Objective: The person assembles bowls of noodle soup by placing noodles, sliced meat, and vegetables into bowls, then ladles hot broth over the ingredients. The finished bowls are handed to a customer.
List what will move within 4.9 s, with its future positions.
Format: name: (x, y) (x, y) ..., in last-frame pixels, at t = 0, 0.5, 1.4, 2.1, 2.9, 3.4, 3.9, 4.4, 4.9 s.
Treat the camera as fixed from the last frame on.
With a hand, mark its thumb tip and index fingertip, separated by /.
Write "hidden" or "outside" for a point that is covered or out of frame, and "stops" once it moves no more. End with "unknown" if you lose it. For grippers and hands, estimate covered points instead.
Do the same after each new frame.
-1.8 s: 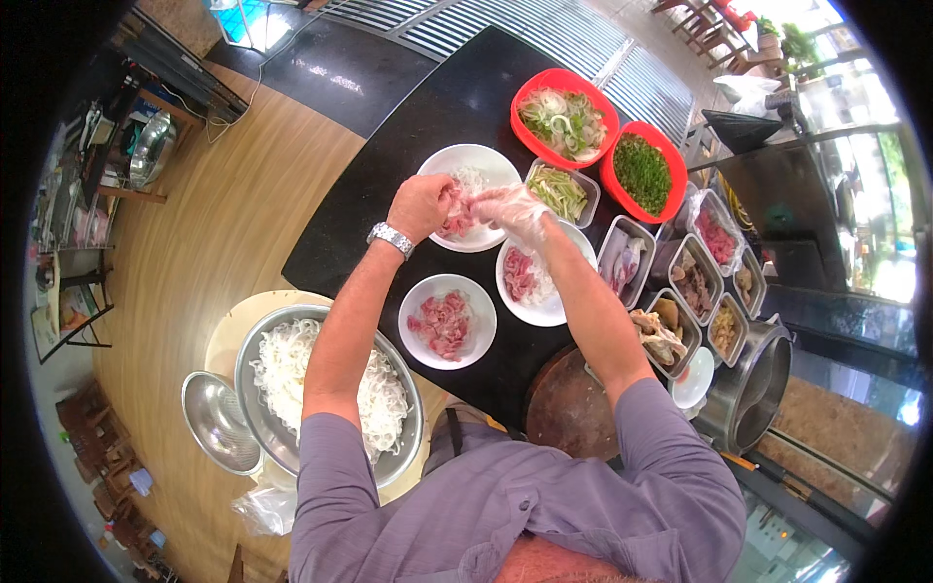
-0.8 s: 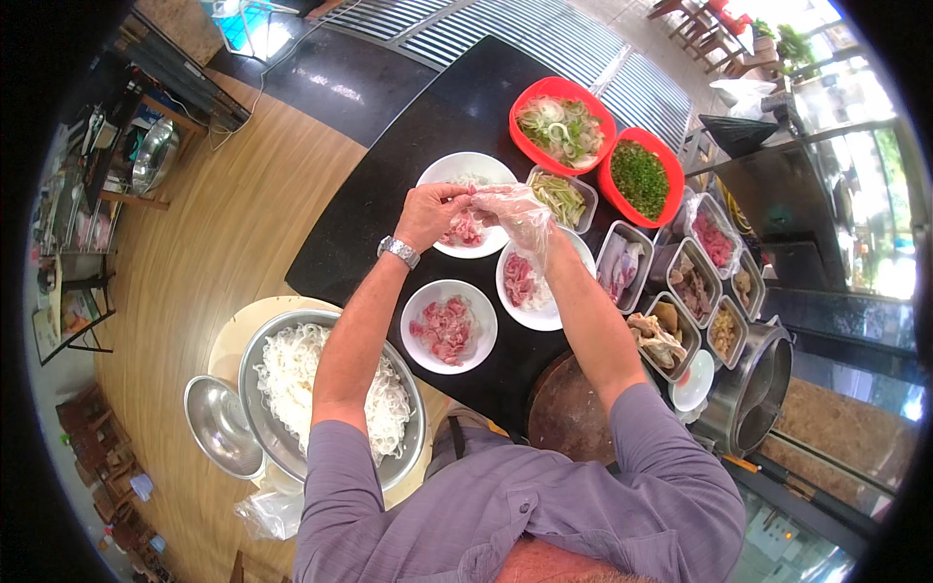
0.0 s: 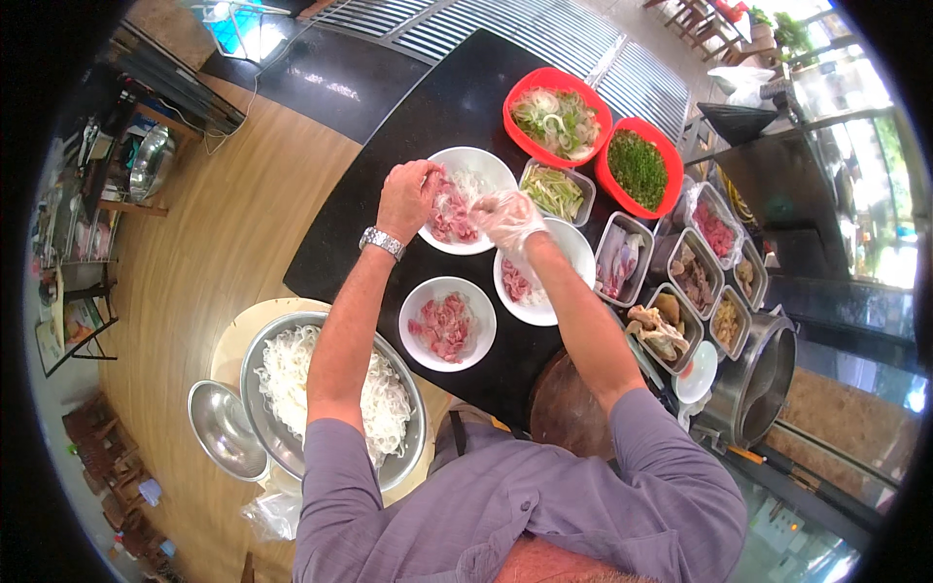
handful of yellow tendon pieces: hidden hidden hidden (719, 313) (720, 318) (711, 319) (739, 330) (549, 197) (471, 206)
left hand: (436, 175)/(435, 170) (451, 218)/(463, 196) (543, 417)/(553, 396) (542, 416)/(554, 397) (540, 423)/(551, 404) (541, 423)/(550, 405) (583, 425)/(591, 405) (531, 185)/(528, 173) (453, 183)/(451, 172)
right hand: (472, 216)/(474, 214) (644, 282)/(638, 280) (705, 333)/(707, 325) (708, 314)/(710, 306) (709, 315)/(711, 308) (702, 321)/(699, 318) (740, 314)/(738, 305) (544, 192)/(532, 181) (480, 214)/(475, 196)

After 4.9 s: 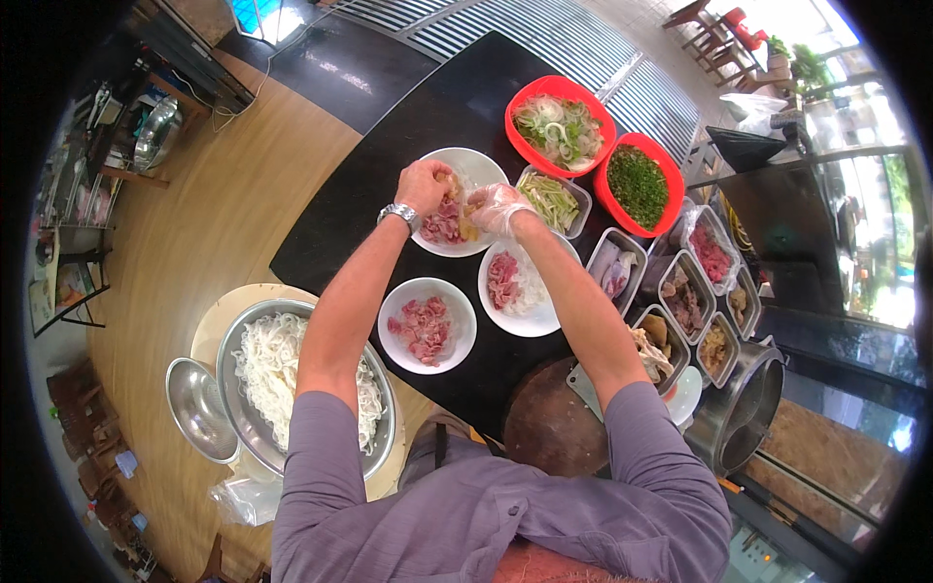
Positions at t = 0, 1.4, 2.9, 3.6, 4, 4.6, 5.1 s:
handful of yellow tendon pieces: hidden hidden (713, 344) (709, 330) (534, 256) (525, 250) (534, 255)
left hand: (448, 183)/(447, 173) (493, 301)/(499, 278) (502, 437)/(514, 419) (512, 431)/(520, 412) (499, 408)/(505, 388) (504, 377)/(510, 356) (513, 360)/(520, 341)
right hand: (472, 217)/(470, 199) (728, 342)/(725, 338) (703, 339)/(702, 336) (703, 319)/(697, 318) (522, 258)/(528, 249) (538, 255)/(537, 241) (544, 255)/(543, 251)

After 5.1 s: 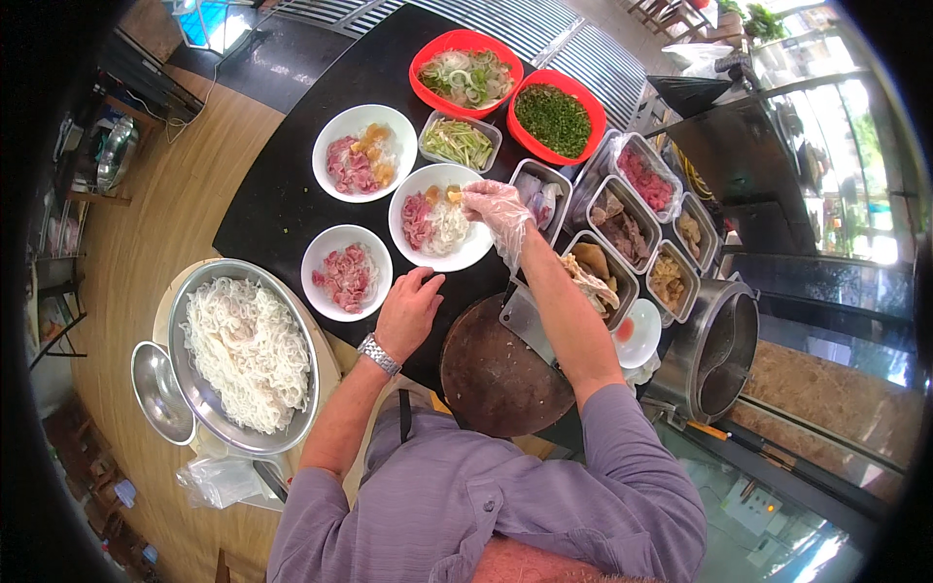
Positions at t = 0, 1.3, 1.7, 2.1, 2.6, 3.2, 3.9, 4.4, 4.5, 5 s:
brown meatball: hidden hidden hidden hidden hidden hidden (675, 221) (691, 224) (705, 226) (530, 362)
left hand: (438, 301)/(441, 280) (403, 394)/(407, 376) (427, 416)/(429, 395) (433, 407)/(435, 387) (445, 409)/(448, 389) (441, 409)/(443, 390) (450, 406)/(452, 386) (473, 393)/(478, 373) (497, 386)/(502, 365) (537, 375)/(534, 344)
right hand: (462, 196)/(462, 193) (714, 246)/(713, 240) (678, 237)/(679, 227) (672, 231)/(668, 228) (672, 230)/(669, 230) (690, 225)/(690, 222) (674, 219)/(676, 214) (690, 226)/(693, 218) (701, 227)/(706, 218) (544, 361)/(530, 352)

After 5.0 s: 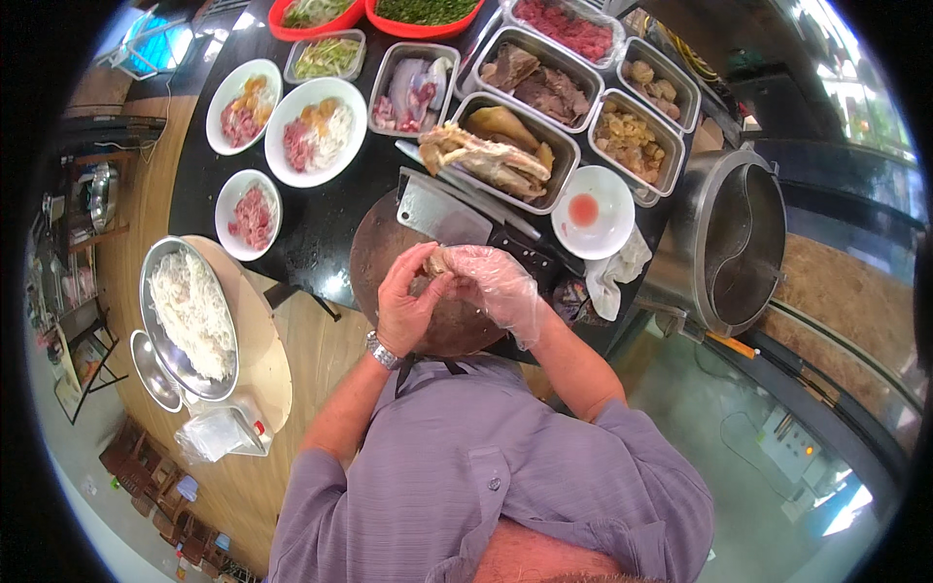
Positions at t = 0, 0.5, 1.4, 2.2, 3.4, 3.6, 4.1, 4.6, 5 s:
brown meatball: (436, 262) (391, 264) (389, 269) (391, 265) (389, 267) (391, 267) (395, 265) (396, 262) (396, 254)
steel cleaver: (445, 216) (443, 210) (414, 282) (390, 242) (404, 272) (407, 271) (385, 248) (377, 236) (386, 249)
left hand: (448, 277)/(430, 239) (404, 269)/(393, 257) (393, 273)/(396, 262) (395, 266)/(396, 254) (396, 264)/(391, 256) (396, 264)/(392, 256) (396, 262)/(391, 253) (395, 263)/(391, 255) (391, 268)/(383, 257)
right hand: (454, 259)/(443, 252) (481, 268)/(483, 227) (455, 324)/(457, 315) (416, 278)/(430, 280) (440, 303)/(454, 302) (444, 302)/(455, 302) (420, 281)/(435, 284) (411, 271)/(424, 274) (418, 280)/(422, 271)

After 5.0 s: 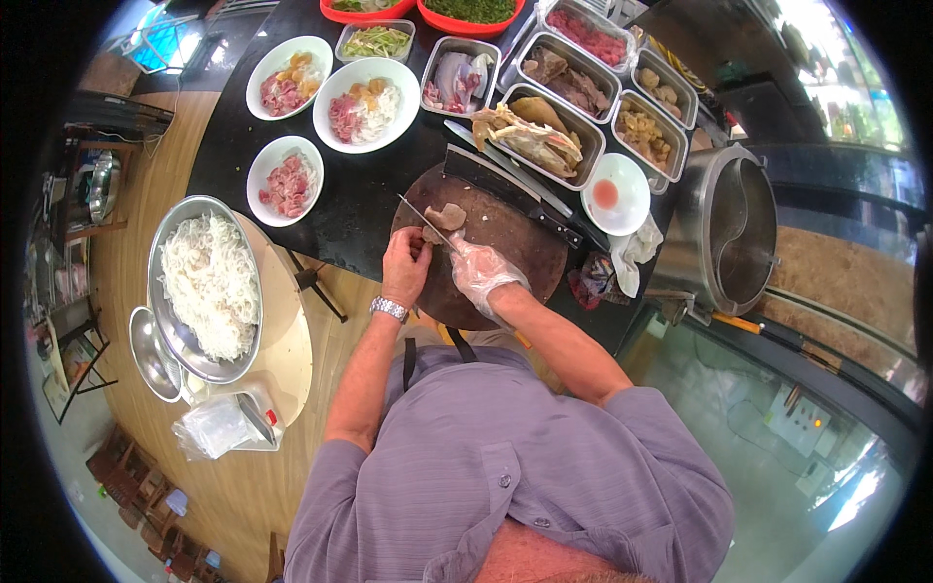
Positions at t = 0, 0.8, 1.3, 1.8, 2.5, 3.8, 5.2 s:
brown meatball: (440, 224) (451, 216) (402, 212) (353, 101) (359, 113) stops
steel cleaver: (427, 222) (496, 195) (499, 203) stops
left hand: (425, 246)/(419, 234) (453, 233)/(445, 210) (411, 212)/(401, 203) (362, 112)/(360, 103) (365, 145)/(351, 151) (429, 248)/(431, 225) (576, 79)/(572, 74)
right hand: (456, 255)/(457, 249) (506, 239)/(512, 213) (450, 226)/(453, 207) (455, 248)/(457, 246) (659, 148)/(662, 149) (584, 86)/(589, 90) (596, 83)/(587, 75)

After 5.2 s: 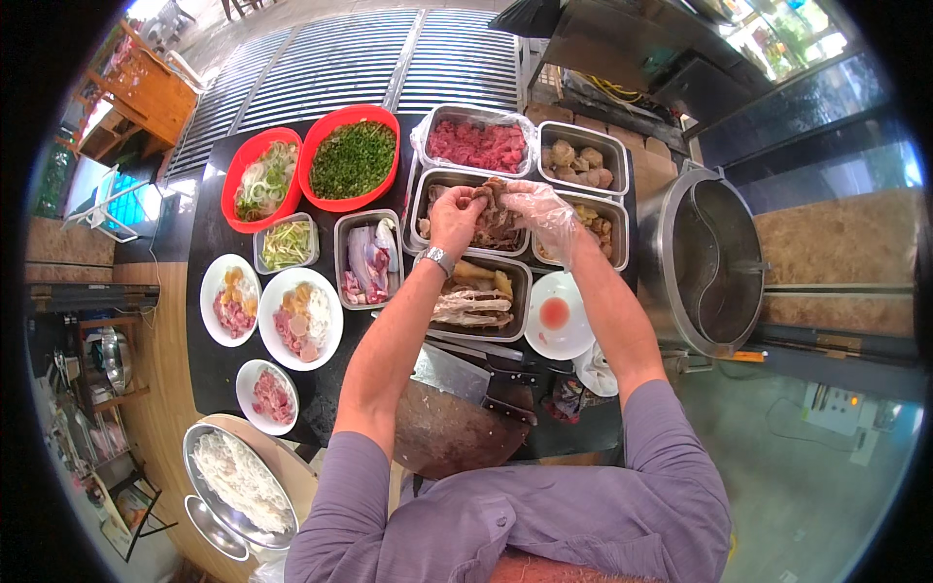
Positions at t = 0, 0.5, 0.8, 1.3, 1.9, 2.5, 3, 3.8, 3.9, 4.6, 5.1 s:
cooked brown beef slices: (491, 194) (506, 183) (490, 179) (348, 256) (289, 309) (289, 318) (298, 324) (314, 365) (313, 367) (332, 319) (341, 320)
left hand: (484, 199)/(480, 193) (478, 197)/(470, 184) (496, 204)/(485, 177) (349, 261)/(350, 241) (293, 306)/(280, 283) (268, 317)/(273, 300) (278, 302)/(292, 288) (296, 348)/(298, 333) (297, 353)/(297, 338) (318, 314)/(314, 303) (305, 353)/(299, 349)
right hand: (503, 200)/(493, 190) (517, 179)/(509, 170) (502, 186)/(491, 175) (357, 259)/(345, 244) (304, 317)/(297, 298) (298, 315)/(299, 301) (299, 333)/(291, 319) (318, 289)/(318, 284) (321, 291)/(322, 286) (329, 322)/(334, 314) (340, 315)/(350, 311)

